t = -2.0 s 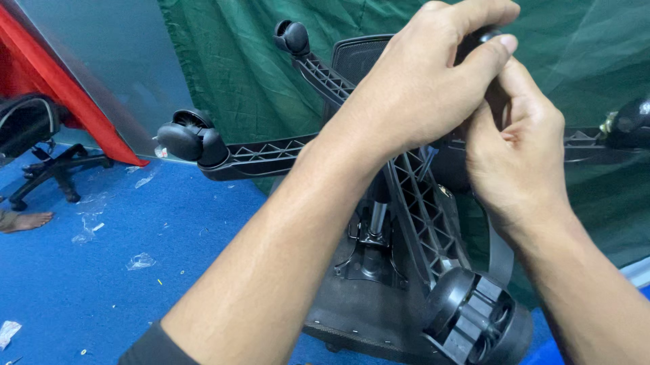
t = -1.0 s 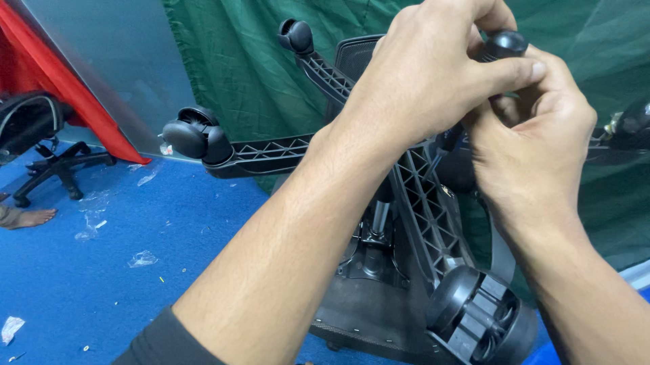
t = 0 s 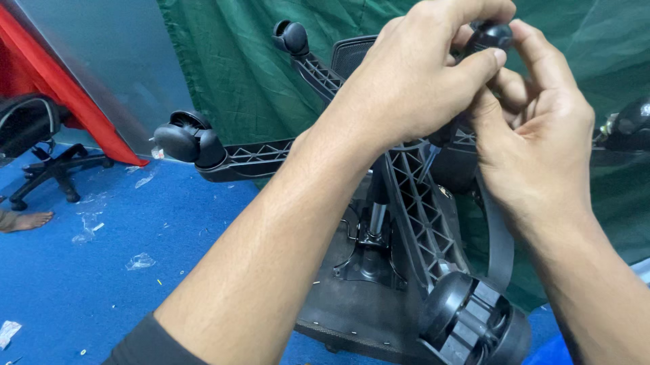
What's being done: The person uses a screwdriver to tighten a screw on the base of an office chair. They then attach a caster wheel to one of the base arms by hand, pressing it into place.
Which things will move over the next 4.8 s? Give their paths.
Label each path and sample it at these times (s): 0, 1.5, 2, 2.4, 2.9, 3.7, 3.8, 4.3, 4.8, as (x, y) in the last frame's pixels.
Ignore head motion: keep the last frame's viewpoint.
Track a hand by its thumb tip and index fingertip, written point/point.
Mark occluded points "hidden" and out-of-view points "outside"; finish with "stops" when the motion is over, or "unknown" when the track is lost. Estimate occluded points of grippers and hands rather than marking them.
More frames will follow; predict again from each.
black-handled screwdriver: (462, 96) (457, 70) (438, 104) (439, 106) (441, 105) (436, 106) (437, 108) (440, 102) (450, 83)
left hand: (511, 55)/outside (516, 11)/outside (494, 55)/(450, 30) (469, 47)/(470, 4) (482, 39)/(464, 10) (484, 52)/(450, 28) (493, 54)/(446, 34) (480, 49)/(447, 28) outside/(485, 5)
right hand: (468, 75)/(508, 15) (455, 56)/(473, 4) (450, 85)/(480, 41) (438, 91)/(468, 38) (445, 86)/(460, 37) (436, 103)/(453, 42) (431, 93)/(449, 39) (437, 92)/(480, 42) (444, 68)/(473, 9)

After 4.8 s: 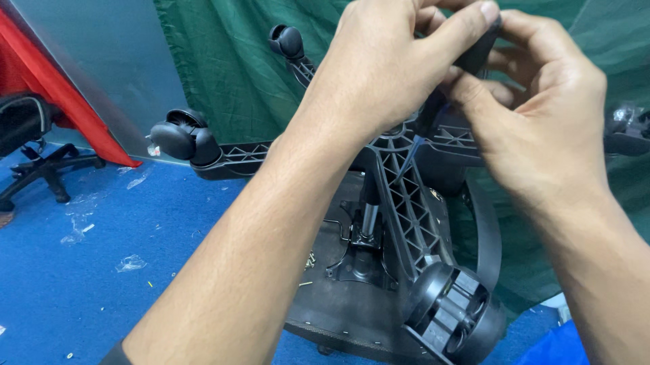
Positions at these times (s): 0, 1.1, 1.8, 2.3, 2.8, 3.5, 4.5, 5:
black-handled screwdriver: (449, 86) (431, 108) (431, 116) (429, 119) (410, 119) (414, 120) (428, 108) (427, 118)
left hand: (500, 5)/(483, 11) (484, 40)/(446, 33) (475, 64)/(460, 28) (471, 68)/(426, 61) (471, 66)/(414, 60) (470, 73)/(429, 61) (464, 43)/(459, 36) (462, 64)/(445, 55)
right hand: (443, 72)/(472, 15) (434, 91)/(464, 50) (435, 91)/(459, 59) (426, 107)/(430, 69) (427, 101)/(434, 73) (424, 107)/(434, 63) (438, 88)/(455, 32) (431, 98)/(467, 62)

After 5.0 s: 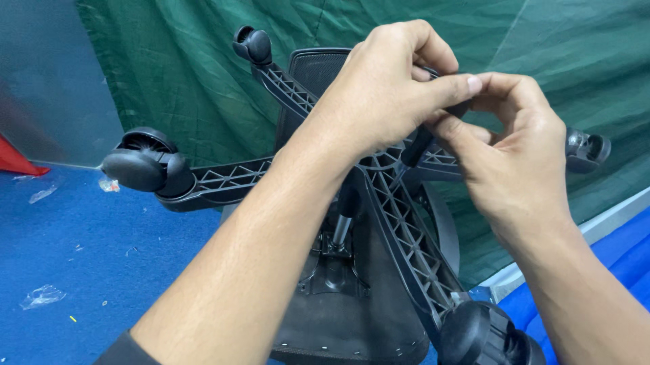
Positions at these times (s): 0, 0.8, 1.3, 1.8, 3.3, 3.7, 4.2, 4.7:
black-handled screwdriver: (429, 132) (424, 125) (420, 128) (416, 125) (433, 133) (429, 136) (422, 132) (418, 131)
left hand: (469, 83)/(447, 71) (455, 80)/(438, 64) (466, 93)/(445, 57) (460, 92)/(423, 77) (464, 83)/(450, 57) (467, 96)/(463, 59) (454, 90)/(447, 63) (451, 92)/(427, 69)
right hand: (434, 113)/(465, 80) (437, 112)/(446, 73) (431, 116)/(446, 78) (422, 117)/(453, 87) (434, 120)/(469, 68) (432, 118)/(465, 90) (425, 118)/(459, 94) (425, 116)/(447, 74)

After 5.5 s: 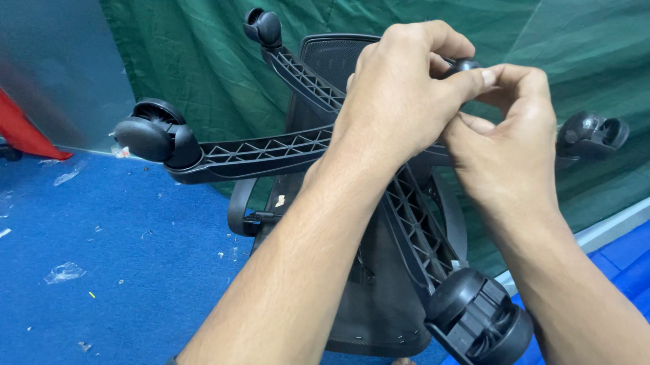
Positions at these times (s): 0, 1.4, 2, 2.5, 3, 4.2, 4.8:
left hand: (489, 74)/(462, 49) (485, 77)/(462, 55) (475, 62)/(458, 38) (475, 69)/(458, 36) (471, 76)/(462, 41) (471, 71)/(451, 41) (471, 62)/(443, 47)
right hand: (435, 96)/(483, 70) (446, 93)/(475, 69) (439, 97)/(479, 66) (438, 99)/(468, 46) (436, 99)/(450, 50) (445, 87)/(468, 47) (438, 90)/(448, 57)

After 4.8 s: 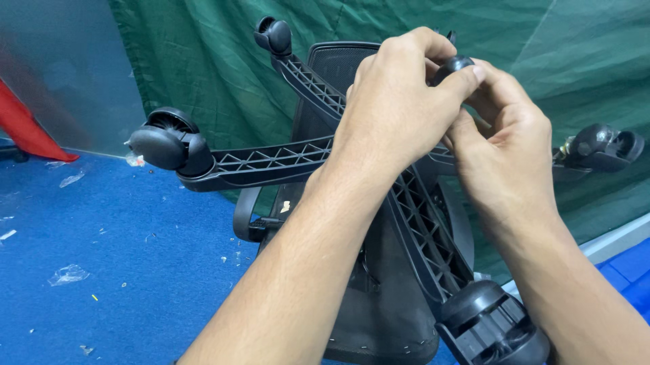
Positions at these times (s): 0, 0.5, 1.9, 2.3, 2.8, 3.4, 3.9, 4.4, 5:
left hand: (475, 70)/(447, 55) (495, 70)/(448, 63) (474, 57)/(466, 37) (474, 65)/(464, 40) (473, 70)/(464, 36) (479, 76)/(458, 50) (488, 78)/(457, 66) (491, 85)/(447, 73) (497, 76)/(452, 68)
right hand: (443, 98)/(452, 65) (453, 98)/(466, 77) (449, 94)/(464, 43) (448, 97)/(476, 71) (461, 99)/(491, 44) (440, 98)/(458, 48) (452, 103)/(467, 66) (455, 103)/(467, 71) (455, 110)/(474, 71)

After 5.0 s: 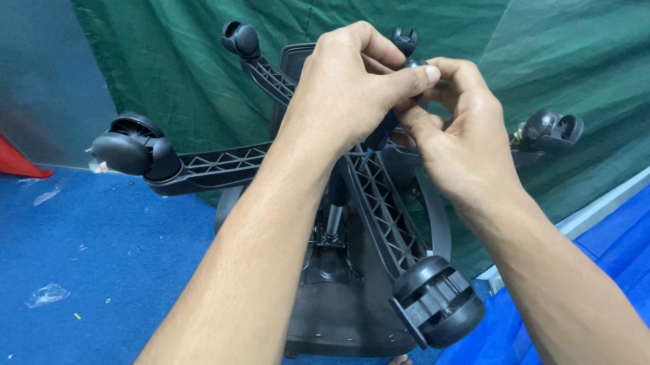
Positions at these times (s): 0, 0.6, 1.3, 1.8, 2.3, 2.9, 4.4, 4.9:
black-handled screwdriver: (391, 118) (397, 112) (408, 84) (395, 105) (388, 101) (381, 102) (385, 96) (413, 67)
left hand: (433, 71)/(397, 66) (434, 63)/(408, 55) (433, 24)/(425, 29) (413, 46)/(419, 29) (397, 49)/(402, 31) (383, 58)/(387, 46) (394, 58)/(387, 39) (422, 14)/outside
right hand: (402, 104)/(417, 67) (407, 99)/(427, 52) (417, 70)/(440, 19) (399, 86)/(433, 53) (382, 91)/(396, 42) (387, 78)/(404, 45) (388, 83)/(393, 40) (421, 38)/outside

